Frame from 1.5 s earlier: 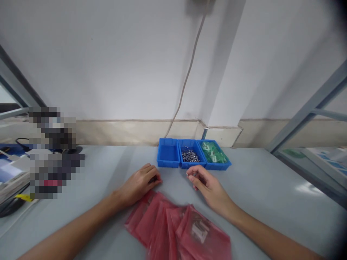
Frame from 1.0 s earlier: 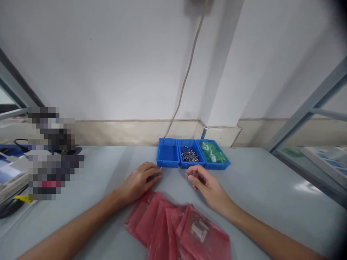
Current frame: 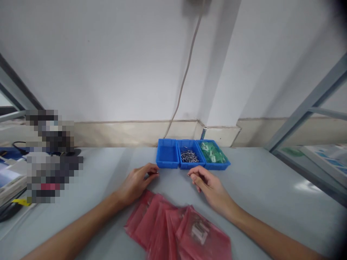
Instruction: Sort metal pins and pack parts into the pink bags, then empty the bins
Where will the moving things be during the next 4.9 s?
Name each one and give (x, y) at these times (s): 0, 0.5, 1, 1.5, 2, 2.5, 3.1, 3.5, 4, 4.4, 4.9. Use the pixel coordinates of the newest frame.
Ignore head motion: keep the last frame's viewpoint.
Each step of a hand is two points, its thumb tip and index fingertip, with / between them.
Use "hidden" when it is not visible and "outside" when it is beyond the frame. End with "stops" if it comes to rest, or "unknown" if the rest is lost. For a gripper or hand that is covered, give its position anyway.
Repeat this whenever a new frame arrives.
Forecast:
left hand: (157, 174)/(158, 170) (157, 174)/(158, 174) (158, 175)/(156, 176) stops

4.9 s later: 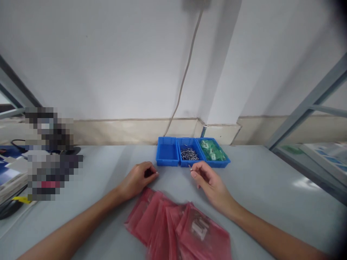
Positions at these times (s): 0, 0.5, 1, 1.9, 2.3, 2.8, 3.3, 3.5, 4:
small metal pin: (191, 168) (190, 173) (189, 169) (195, 164) (195, 163) hidden hidden hidden hidden
small metal pin: (157, 172) (157, 172) (157, 172) (157, 172) (157, 173) (157, 173) (160, 174) (164, 179) (170, 183)
left hand: (157, 173)/(155, 176) (157, 173)/(155, 177) (157, 173)/(155, 176) (157, 174)/(155, 176) (157, 173)/(155, 176) (157, 173)/(155, 176) (158, 175)/(159, 175) (162, 180)/(162, 181) (165, 186)/(167, 186)
right hand: (193, 170)/(193, 175) (190, 173)/(192, 176) (192, 170)/(189, 178) (196, 163)/(196, 171) (197, 162)/(195, 169) (198, 159)/(192, 159) (188, 175)/(182, 175) (184, 183)/(176, 185) (181, 187)/(172, 188)

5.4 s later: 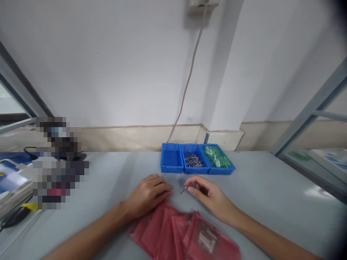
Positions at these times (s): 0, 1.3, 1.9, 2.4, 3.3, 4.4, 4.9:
small metal pin: (184, 190) (197, 178) (194, 176) (195, 174) (194, 178) (193, 175) (195, 175)
left hand: (169, 193)/(173, 190) (165, 183)/(166, 184) (163, 182)/(166, 181) stops
right hand: (188, 187)/(186, 188) (196, 177)/(195, 177) (195, 178)/(192, 173) (197, 175)/(197, 183) (194, 179)/(195, 183) (195, 178)/(196, 182) (195, 178)/(199, 181)

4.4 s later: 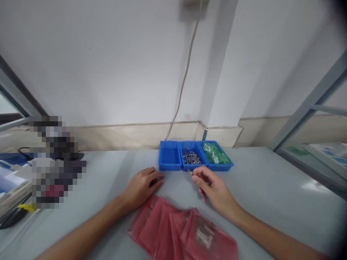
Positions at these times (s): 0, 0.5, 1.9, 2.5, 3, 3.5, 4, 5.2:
small metal pin: (190, 173) (193, 172) (191, 171) (188, 177) (193, 170) (195, 168) (195, 169) (199, 166)
right hand: (193, 175)/(193, 179) (192, 175)/(197, 178) (194, 174)/(192, 177) (190, 179)/(193, 180) (195, 171)/(193, 176) (196, 171)/(197, 179) (194, 172)/(199, 179) (200, 167)/(202, 178)

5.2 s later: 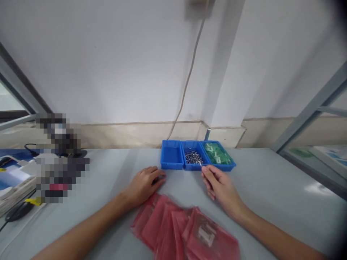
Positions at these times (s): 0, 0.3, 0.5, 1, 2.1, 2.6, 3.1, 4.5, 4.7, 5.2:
stack of pink bags: (169, 230) (169, 230) (169, 230) (169, 230) (169, 230) (179, 237) (179, 241) (179, 175) (179, 180) (177, 180)
pink bag with label: (211, 238) (211, 238) (211, 238) (211, 238) (211, 238) (212, 246) (199, 248) (181, 183) (182, 188) (178, 186)
left hand: (164, 179)/(166, 177) (164, 179)/(166, 177) (164, 179)/(166, 177) (164, 179)/(166, 177) (159, 180)/(156, 178) (150, 211)/(146, 202) (159, 228)/(154, 215) (186, 188)/(173, 163) (187, 193)/(173, 166) (187, 189)/(181, 171)
right hand: (202, 166)/(204, 178) (205, 166)/(205, 174) (205, 165)/(206, 174) (207, 161)/(205, 169) (206, 205)/(201, 185) unknown

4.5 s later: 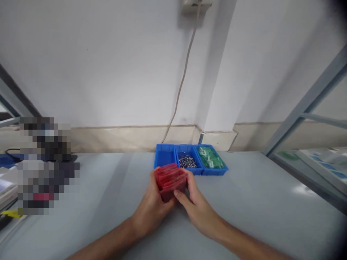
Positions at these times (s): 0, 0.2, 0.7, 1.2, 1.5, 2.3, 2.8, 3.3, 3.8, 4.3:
stack of pink bags: (171, 181) (171, 186) (168, 187) (164, 199) (164, 201) (155, 206) (152, 209) (154, 207) (156, 209) (156, 209)
pink bag with label: (173, 189) (174, 194) (170, 192) (166, 192) (165, 196) (161, 201) (163, 201) (177, 189) (174, 179) (173, 180)
left hand: (178, 194)/(166, 168) (179, 199)/(166, 172) (178, 196)/(174, 176) (160, 184)/(156, 175) (162, 180)/(163, 179) (159, 173)/(160, 176) (158, 175)/(161, 179) (154, 179)/(162, 173) (163, 181)/(163, 184) (165, 184)/(162, 190)
right hand: (177, 186)/(177, 168) (175, 196)/(176, 168) (175, 190)/(172, 175) (176, 183)/(173, 180) (174, 187)/(176, 193) (170, 197)/(167, 195) (169, 196)/(173, 190) (183, 181)/(182, 172) (182, 182)/(178, 183) (181, 182)/(180, 188)

